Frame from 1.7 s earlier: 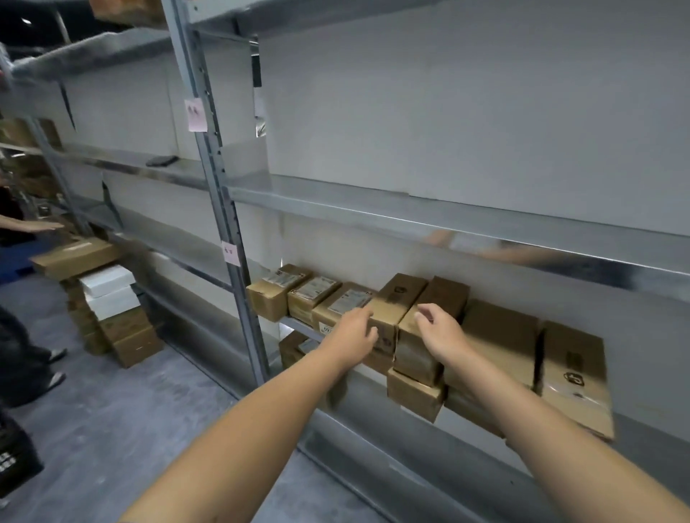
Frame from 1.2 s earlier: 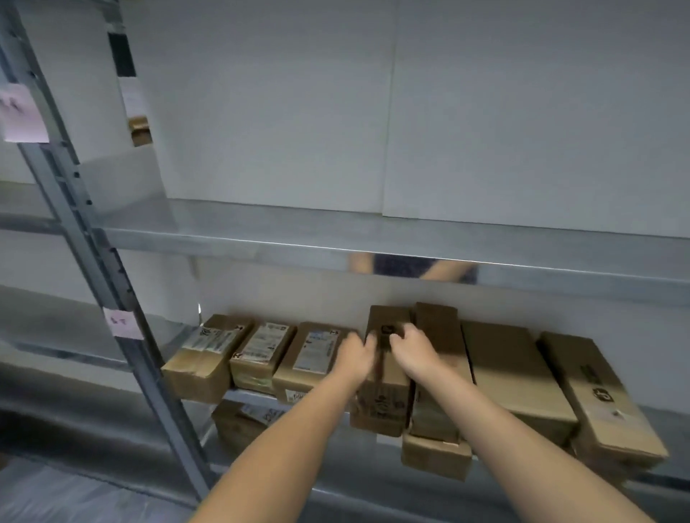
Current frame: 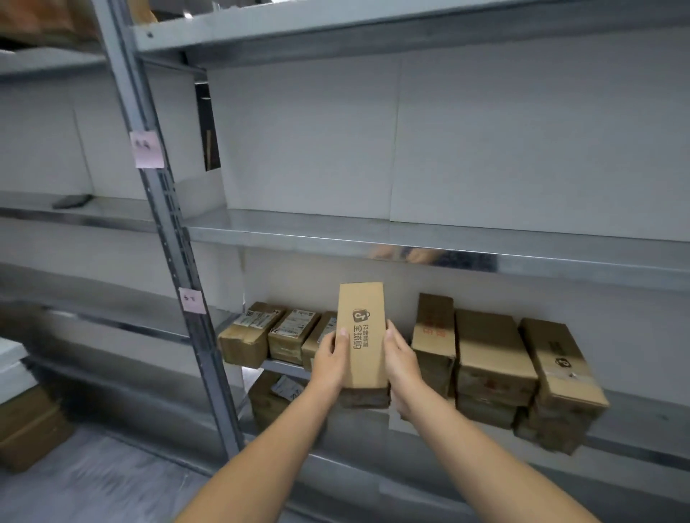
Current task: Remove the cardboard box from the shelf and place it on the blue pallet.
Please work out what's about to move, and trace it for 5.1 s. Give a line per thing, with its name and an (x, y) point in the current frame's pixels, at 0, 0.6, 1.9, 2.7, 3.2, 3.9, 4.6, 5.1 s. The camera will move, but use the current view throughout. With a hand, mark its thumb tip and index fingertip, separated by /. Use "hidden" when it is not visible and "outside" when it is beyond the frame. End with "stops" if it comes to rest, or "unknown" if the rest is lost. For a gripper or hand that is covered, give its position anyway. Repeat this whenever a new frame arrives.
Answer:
narrow cardboard box with black logo: (362, 341) (423, 443) (472, 451) outside hidden hidden outside outside
left hand: (344, 328)/(349, 335) (373, 414)/(386, 412) (431, 418)/(404, 387) outside/(638, 480) outside unknown
right hand: (389, 329)/(380, 318) (433, 417)/(425, 432) (461, 414)/(480, 412) outside unknown

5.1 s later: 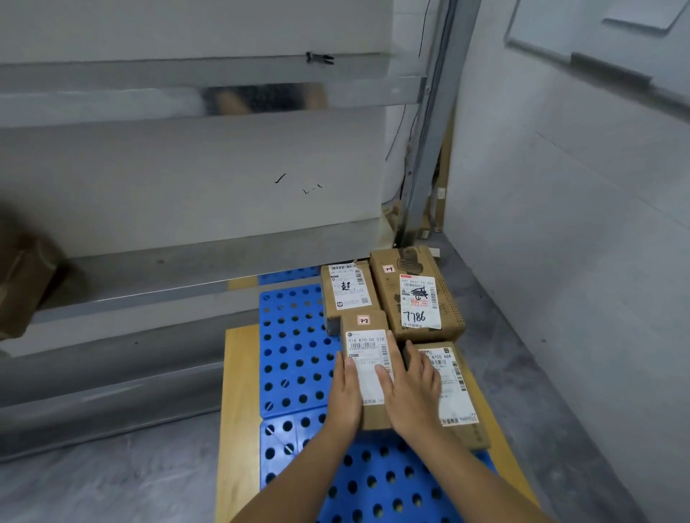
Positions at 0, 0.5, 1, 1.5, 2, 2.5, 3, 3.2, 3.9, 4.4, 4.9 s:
narrow cardboard box with black logo: (368, 364) (366, 373) (369, 342) stops
left hand: (348, 357)/(342, 349) (325, 351)/(305, 333) outside outside outside outside outside outside outside outside outside
right hand: (382, 363)/(396, 332) (352, 342)/(357, 318) (11, 347)/(36, 297) outside outside outside outside outside outside outside outside

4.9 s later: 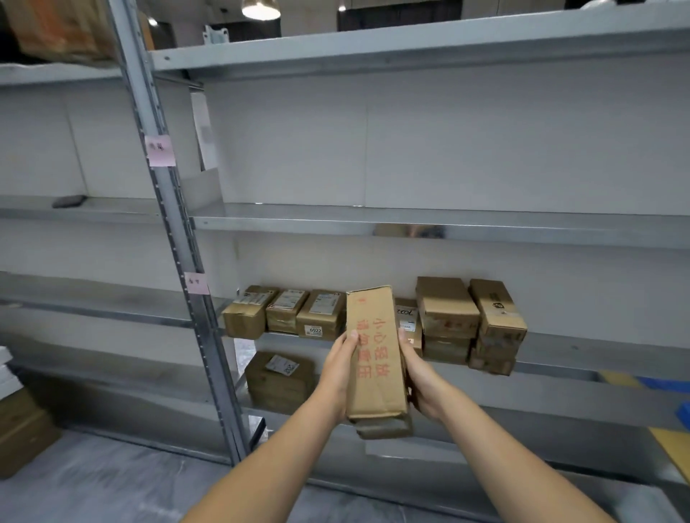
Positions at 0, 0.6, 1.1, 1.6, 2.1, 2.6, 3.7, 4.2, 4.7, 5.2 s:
long cardboard box with red lettering: (375, 356) (320, 380) (303, 368) (301, 377) (310, 374) (417, 392) outside outside outside outside
left hand: (357, 332)/(368, 333) (299, 349)/(292, 343) (271, 343)/(271, 339) (271, 365)/(269, 361) (285, 360)/(296, 356) (395, 363)/(402, 352) outside outside outside outside
right hand: (398, 328)/(370, 349) (326, 360)/(351, 364) (344, 346)/(332, 356) (312, 355)/(317, 364) (345, 358)/(314, 370) (453, 376)/(415, 381) outside outside outside outside

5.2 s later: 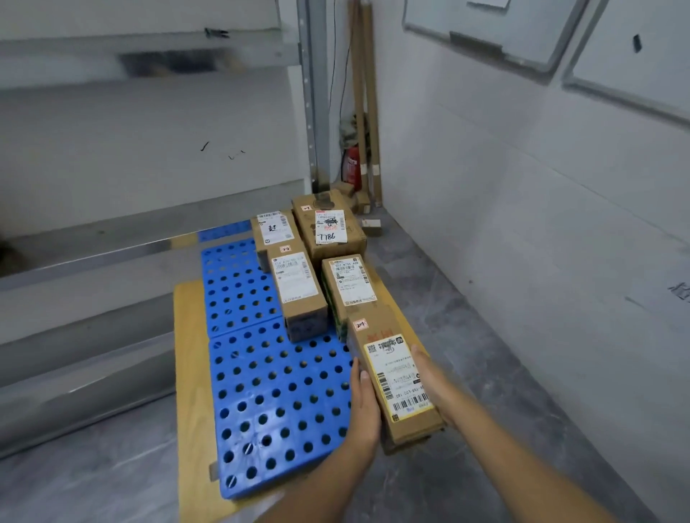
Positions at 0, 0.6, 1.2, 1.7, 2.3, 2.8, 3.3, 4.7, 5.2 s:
left hand: (363, 370)/(357, 357) (363, 360)/(375, 353) (214, 300)/(205, 284) outside outside outside outside outside outside
right hand: (411, 346)/(389, 361) (407, 334)/(388, 348) (244, 252)/(251, 232) outside outside outside outside outside outside

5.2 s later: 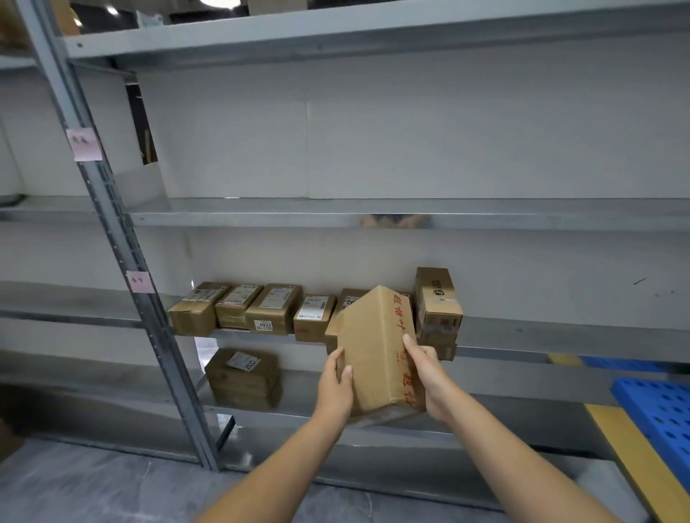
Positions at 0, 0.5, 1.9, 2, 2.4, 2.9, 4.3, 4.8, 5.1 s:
wide cardboard box with red-printed tape: (379, 350) (372, 349) (503, 418) (557, 452) outside outside outside outside outside
left hand: (351, 363)/(344, 347) (365, 334)/(367, 346) (461, 395)/(459, 389) (509, 423)/(500, 413) outside outside outside outside outside
right hand: (405, 336)/(405, 351) (393, 342)/(378, 357) (537, 425)/(552, 402) (600, 464)/(621, 439) outside outside outside outside outside

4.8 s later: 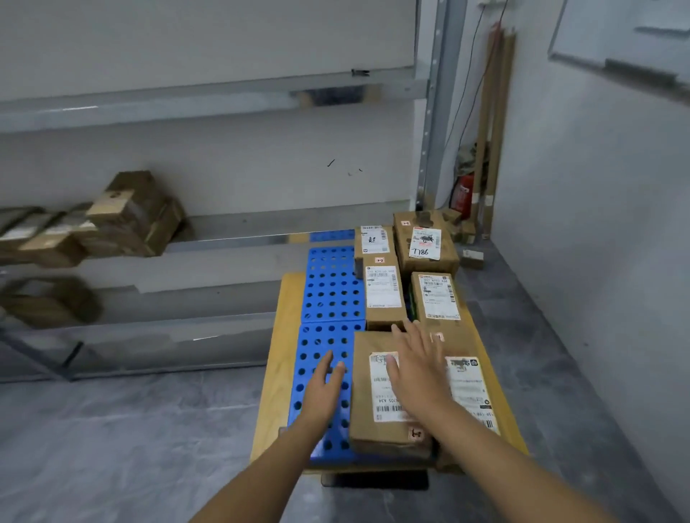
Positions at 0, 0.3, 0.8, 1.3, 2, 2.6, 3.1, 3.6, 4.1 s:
wide cardboard box with red-printed tape: (388, 390) (393, 376) stops
narrow taped cardboard box with black logo: (126, 205) (126, 205) (126, 205) (126, 205) (132, 200) (104, 192) (33, 249) outside outside
left hand: (342, 362)/(331, 348) (248, 309)/(240, 291) (29, 280)/(22, 258) (59, 233)/(58, 217) (113, 192)/(112, 195) (82, 184)/(96, 186) (3, 244)/(14, 237) outside outside
right hand: (388, 351)/(395, 322) (272, 302)/(281, 277) (71, 258)/(93, 239) (103, 221)/(125, 214) (145, 192)/(148, 207) (124, 184)/(128, 195) (62, 240)/(63, 259) (12, 280)/(40, 289) outside

